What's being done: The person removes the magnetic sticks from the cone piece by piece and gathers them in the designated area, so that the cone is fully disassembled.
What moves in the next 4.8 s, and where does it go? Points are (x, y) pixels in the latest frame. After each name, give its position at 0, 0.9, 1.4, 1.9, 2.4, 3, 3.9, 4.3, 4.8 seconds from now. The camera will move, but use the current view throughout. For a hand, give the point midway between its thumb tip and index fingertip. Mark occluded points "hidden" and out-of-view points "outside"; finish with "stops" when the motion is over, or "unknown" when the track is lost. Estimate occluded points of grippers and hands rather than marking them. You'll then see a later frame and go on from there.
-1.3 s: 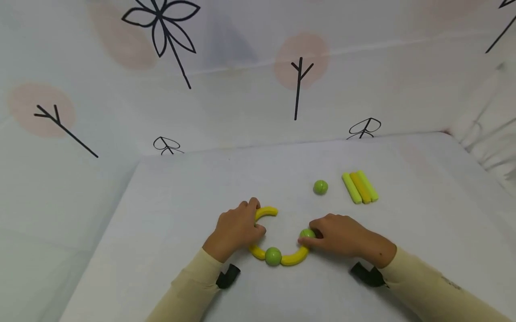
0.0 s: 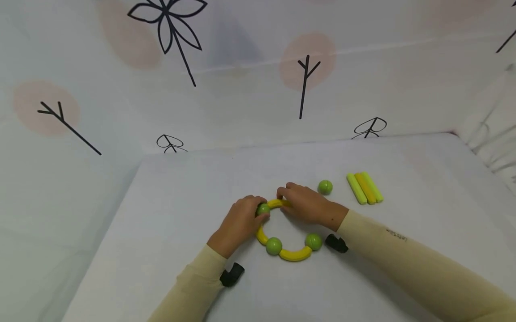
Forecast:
curved yellow magnetic stick: (278, 203) (280, 205) (296, 207) (327, 214) (348, 224) (350, 225) hidden hidden hidden
left hand: (275, 212) (275, 213) (276, 212) (275, 211) (276, 211) (276, 211) (284, 209) (304, 238) (301, 259)
right hand: (287, 207) (289, 209) (305, 212) (336, 219) (356, 229) (358, 232) (320, 243) stops

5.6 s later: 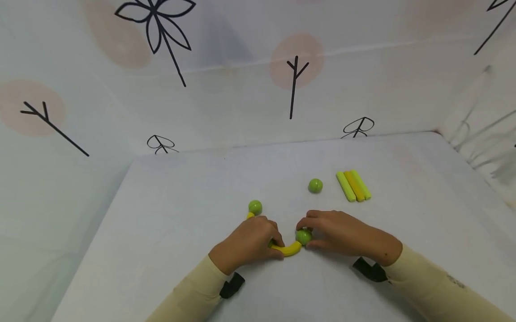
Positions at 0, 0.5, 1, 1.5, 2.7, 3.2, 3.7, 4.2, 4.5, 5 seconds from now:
curved yellow magnetic stick: (287, 251) (286, 251) (286, 251) (286, 250) (284, 246) (290, 241) (294, 246) (303, 242) (312, 230) (329, 224)
green magnetic ball: (304, 236) (315, 201) (332, 185) (330, 188) stops
green magnetic ball: (266, 243) (266, 243) (266, 243) (266, 243) (266, 239) (273, 236) stops
left hand: (291, 256) (289, 255) (290, 256) (290, 256) (277, 244) (286, 241) stops
right hand: (312, 241) (321, 204) (339, 187) (341, 189) (306, 232) (302, 246) (302, 251) (311, 246) (320, 236) (333, 224)

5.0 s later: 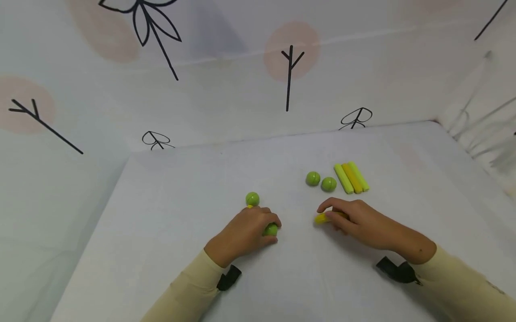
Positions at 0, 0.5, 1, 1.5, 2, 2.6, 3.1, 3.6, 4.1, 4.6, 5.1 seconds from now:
curved yellow magnetic stick: (326, 217) (338, 223) (343, 225) (339, 227) (338, 227) (341, 227) (340, 230) (338, 234) stops
curved yellow magnetic stick: (250, 207) (250, 207) (250, 207) (250, 207) (250, 207) (250, 207) (251, 223) (255, 224) stops
green magnetic ball: (271, 230) (271, 229) (271, 229) (271, 229) (271, 229) (269, 230) (269, 230) (274, 231) (278, 231) (291, 203) (310, 192)
left hand: (285, 236) (284, 235) (285, 235) (284, 236) (285, 236) (272, 218) (264, 226) (270, 230) (274, 231) stops
right hand: (331, 218) (337, 229) (346, 232) (341, 232) (342, 230) (335, 230) (289, 228) (283, 234) (285, 235) (298, 208) (316, 196)

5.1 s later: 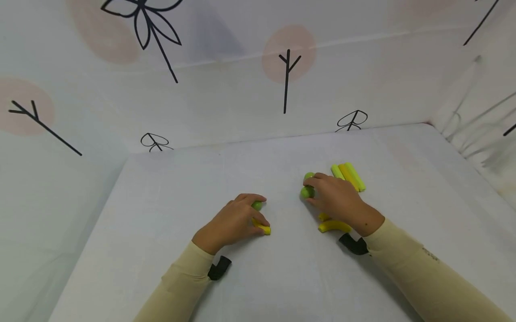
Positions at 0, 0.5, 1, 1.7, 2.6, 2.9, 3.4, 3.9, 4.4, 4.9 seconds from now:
curved yellow magnetic stick: (257, 224) (258, 224) (258, 224) (270, 224) (279, 213) (281, 212) (302, 204) (322, 204) (329, 203) (334, 204)
green magnetic ball: (257, 205) (257, 205) (257, 206) (256, 206) (260, 214) (261, 215) (261, 217) (262, 218) (262, 218) (275, 222)
left hand: (273, 232) (273, 232) (268, 227) (274, 226) (276, 220) (277, 219) (277, 222) (277, 223) (278, 224) (291, 226)
right hand: (314, 196) (315, 198) (310, 196) (289, 230) (290, 220) (292, 218) (314, 210) (332, 211) (337, 207) (340, 208)

